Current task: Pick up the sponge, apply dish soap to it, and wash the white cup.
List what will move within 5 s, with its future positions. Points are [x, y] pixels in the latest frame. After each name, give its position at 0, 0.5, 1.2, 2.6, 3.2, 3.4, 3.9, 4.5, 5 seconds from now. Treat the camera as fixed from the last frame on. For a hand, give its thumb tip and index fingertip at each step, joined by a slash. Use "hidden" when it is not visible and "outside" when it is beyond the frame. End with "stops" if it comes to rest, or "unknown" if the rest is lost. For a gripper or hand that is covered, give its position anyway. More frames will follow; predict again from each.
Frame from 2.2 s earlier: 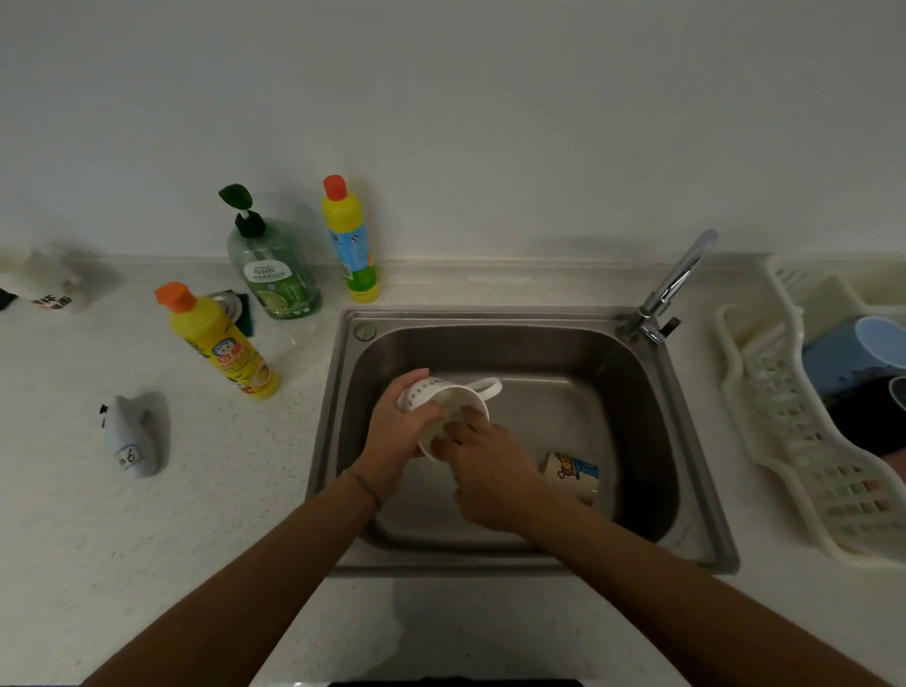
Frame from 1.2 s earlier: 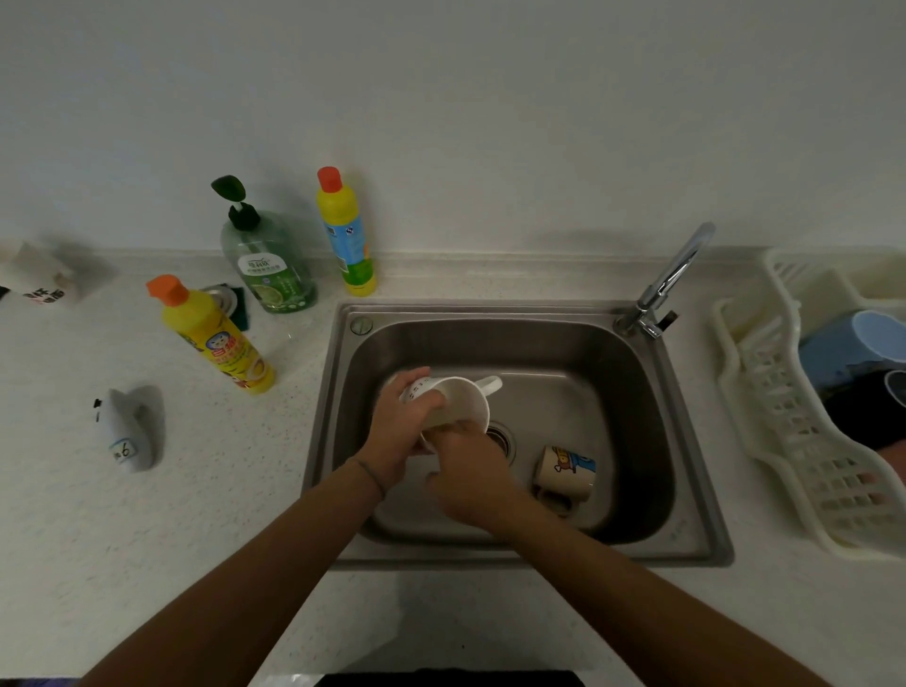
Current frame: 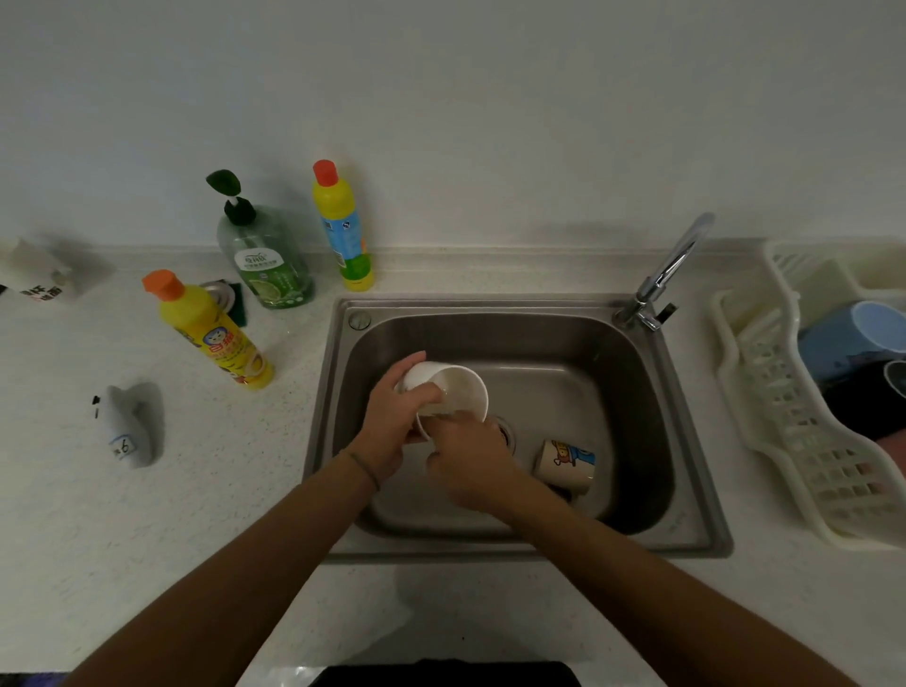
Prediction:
white floral cup: [447, 394] [449, 393] [445, 391] [450, 363] [447, 379] [440, 382] [454, 390] [444, 386] [441, 404]
left hand: [439, 387]/[430, 353] [447, 376]/[451, 357] [438, 383]/[409, 355] [437, 360]/[412, 333] [437, 381]/[413, 350] [437, 384]/[415, 347] [450, 392]/[428, 356] [438, 387]/[422, 352] [430, 393]/[429, 362]
right hand: [432, 452]/[418, 420] [437, 438]/[439, 428] [423, 446]/[405, 421] [433, 403]/[438, 400] [437, 428]/[422, 409] [454, 438]/[425, 409] [439, 448]/[420, 421] [446, 438]/[430, 411] [450, 450]/[426, 427]

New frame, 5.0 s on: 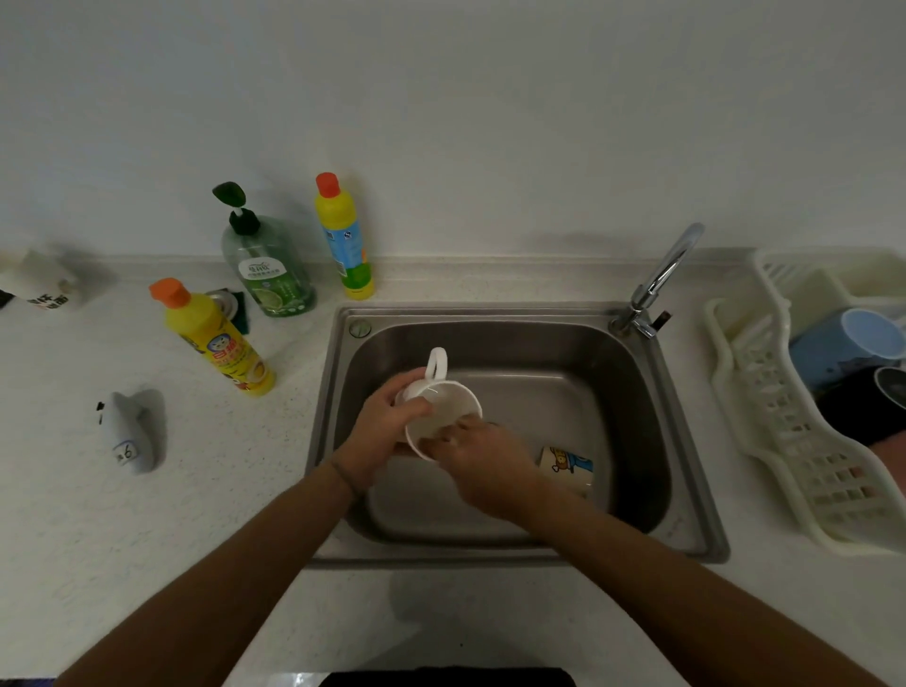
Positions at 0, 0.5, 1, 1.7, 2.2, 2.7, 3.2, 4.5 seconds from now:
white floral cup: [440, 411] [452, 392] [443, 390] [440, 400] [435, 402] [428, 426] [418, 376] [434, 354]
yellow and green sponge: hidden hidden hidden hidden hidden [459, 418] [437, 380] [455, 330]
left hand: [429, 400]/[428, 369] [439, 386]/[425, 366] [430, 384]/[419, 367] [429, 390]/[421, 368] [431, 397]/[435, 387] [444, 466]/[443, 393] [419, 369]/[440, 365] [406, 321]/[450, 329]
right hand: [448, 456]/[425, 433] [427, 436]/[417, 416] [422, 431]/[412, 412] [440, 446]/[421, 422] [433, 459]/[418, 437] [438, 435]/[430, 420] [434, 399]/[434, 337] [451, 348]/[469, 291]

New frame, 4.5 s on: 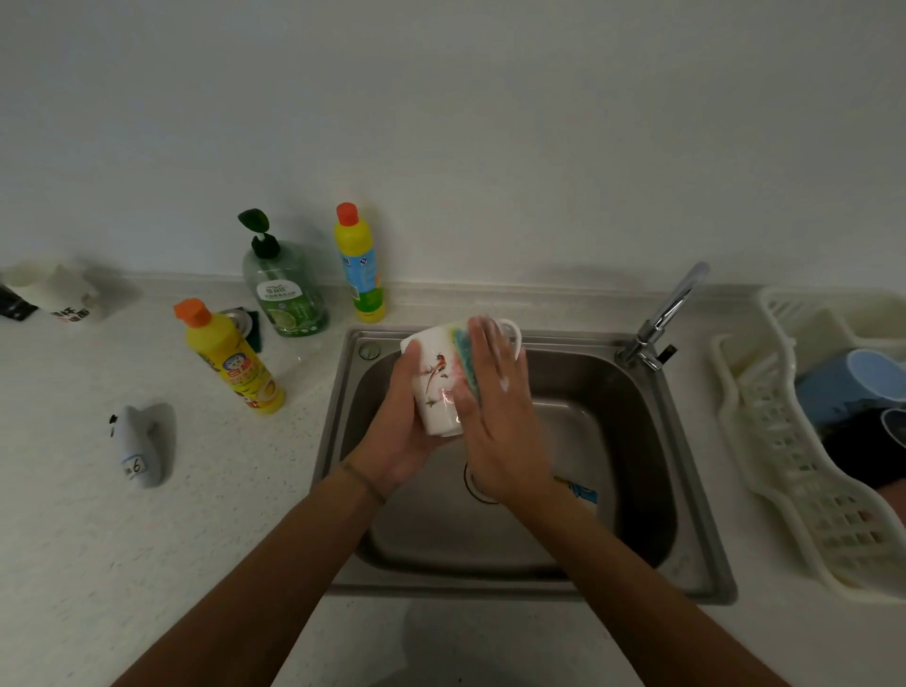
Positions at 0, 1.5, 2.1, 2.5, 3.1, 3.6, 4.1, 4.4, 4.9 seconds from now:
white floral cup: [443, 380] [438, 386] [438, 392] [440, 392] [463, 409] [457, 418] [436, 397] [463, 405] [444, 413]
yellow and green sponge: [466, 358] [452, 383] [451, 388] [446, 407] [500, 360] [493, 362] [458, 387] [504, 359] [466, 391]
left hand: [418, 347]/[459, 356] [445, 350]/[453, 356] [430, 363]/[460, 361] [443, 367]/[455, 369] [444, 377]/[472, 375] [461, 379]/[460, 375] [456, 366]/[447, 365] [442, 369]/[463, 369] [457, 366]/[458, 373]
right hand: [462, 376]/[480, 321] [446, 398]/[458, 337] [447, 409]/[454, 347] [437, 423]/[446, 358] [484, 377]/[497, 331] [484, 373]/[496, 331] [453, 400]/[468, 343] [494, 373]/[504, 334] [460, 410]/[470, 353]

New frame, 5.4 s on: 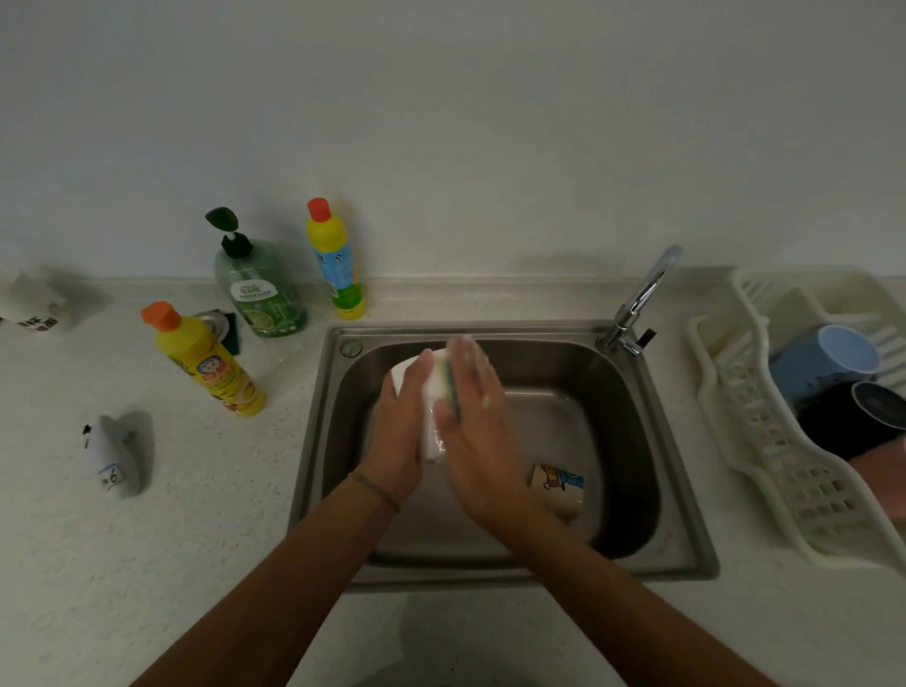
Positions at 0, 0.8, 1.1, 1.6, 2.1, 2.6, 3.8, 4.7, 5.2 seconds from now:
white floral cup: [430, 401] [439, 394] [439, 404] [439, 386] [440, 372] [444, 389] [437, 394] [433, 394] [440, 413]
yellow and green sponge: [449, 382] [460, 384] [465, 362] [462, 381] [469, 366] [473, 366] hidden [445, 382] [442, 394]
left hand: [434, 355]/[439, 361] [433, 346]/[444, 364] [434, 350]/[445, 367] [420, 342]/[429, 352] [410, 332]/[451, 343] [397, 357]/[445, 369] [403, 357]/[449, 362] [408, 366]/[449, 366] [426, 374]/[466, 378]
right hand: [438, 396]/[450, 338] [432, 404]/[463, 331] [457, 369]/[472, 315] [430, 400]/[457, 330] [436, 401]/[457, 336] [449, 390]/[451, 333] [454, 394]/[458, 339] [443, 403]/[447, 342] [452, 412]/[438, 352]

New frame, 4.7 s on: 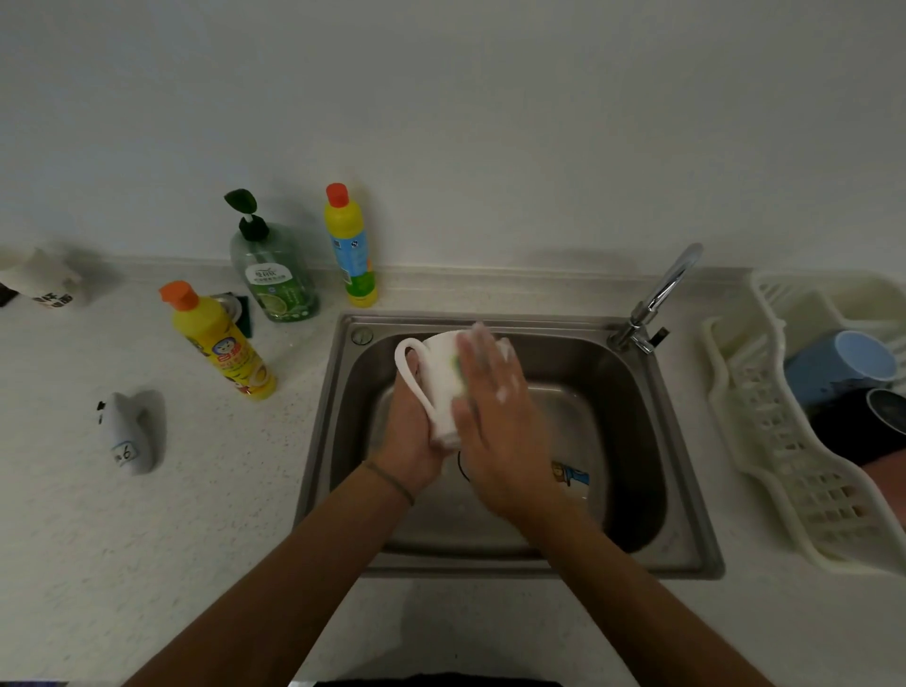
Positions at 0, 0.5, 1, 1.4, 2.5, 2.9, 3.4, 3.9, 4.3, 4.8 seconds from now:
white floral cup: [447, 384] [454, 403] [451, 404] [457, 424] [453, 408] [443, 402] [445, 405] [446, 401] [438, 399] [434, 399]
yellow and green sponge: [463, 371] [459, 384] [473, 390] [475, 386] [462, 386] [503, 392] [524, 395] [530, 393] [512, 411] [546, 364]
left hand: [424, 355]/[464, 357] [442, 363]/[482, 369] [437, 359]/[483, 374] [442, 369]/[484, 390] [451, 376]/[480, 383] [460, 402]/[446, 372] [468, 417]/[433, 355] [465, 393]/[440, 364] [454, 385]/[437, 366] [464, 387]/[432, 365]
right hand: [460, 393]/[466, 332] [469, 401]/[456, 341] [469, 429]/[457, 386] [477, 417]/[462, 390] [473, 438]/[457, 382] [504, 407]/[493, 362] [523, 402]/[506, 379] [530, 378]/[518, 362] [511, 399]/[494, 397] [553, 375]/[546, 345]

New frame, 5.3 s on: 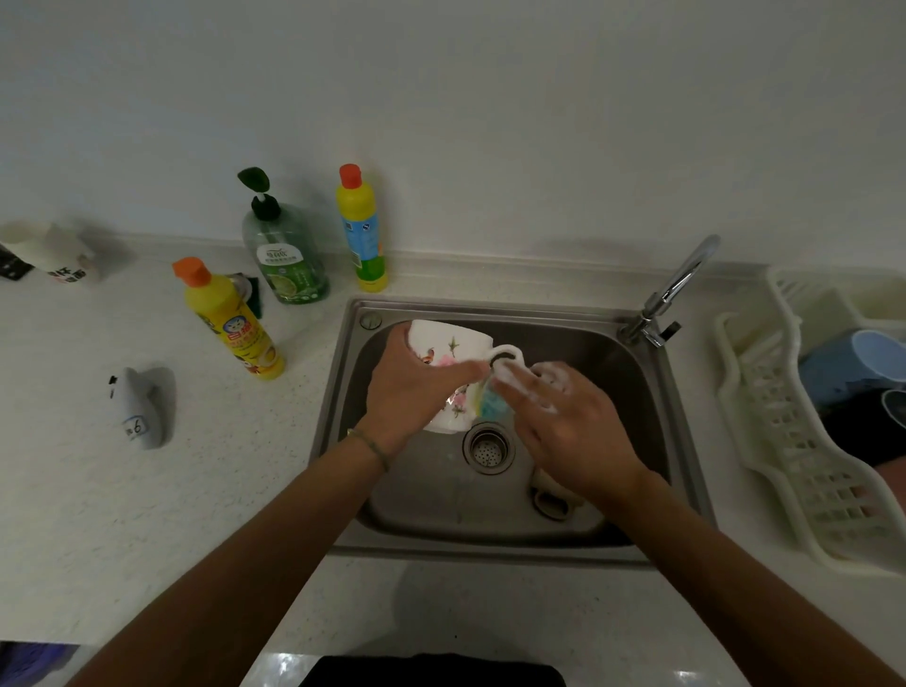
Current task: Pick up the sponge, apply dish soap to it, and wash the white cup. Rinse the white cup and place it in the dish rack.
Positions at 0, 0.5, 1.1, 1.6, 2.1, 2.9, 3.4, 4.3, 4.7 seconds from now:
white floral cup: [449, 374] [436, 389] [248, 403] [139, 453] [186, 446] [461, 400] [582, 376] [634, 341] [630, 343]
yellow and green sponge: [491, 401] [473, 410] [353, 393] [259, 423] [272, 425] stops
left hand: [488, 362]/[441, 337] [470, 378]/[428, 353] [265, 377]/[238, 375] [160, 427]/[125, 427] [216, 435]/[173, 413] [442, 405]/[450, 417] [563, 380]/[570, 391] [619, 330]/[614, 337] [616, 332]/[610, 340]
right hand: [518, 403]/[502, 368] [496, 416]/[482, 378] [344, 351]/[354, 373] [258, 408]/[270, 423] [287, 403]/[287, 417] [490, 420]/[489, 449] [612, 405]/[622, 445] [672, 345]/[665, 324] [660, 358]/[658, 330]

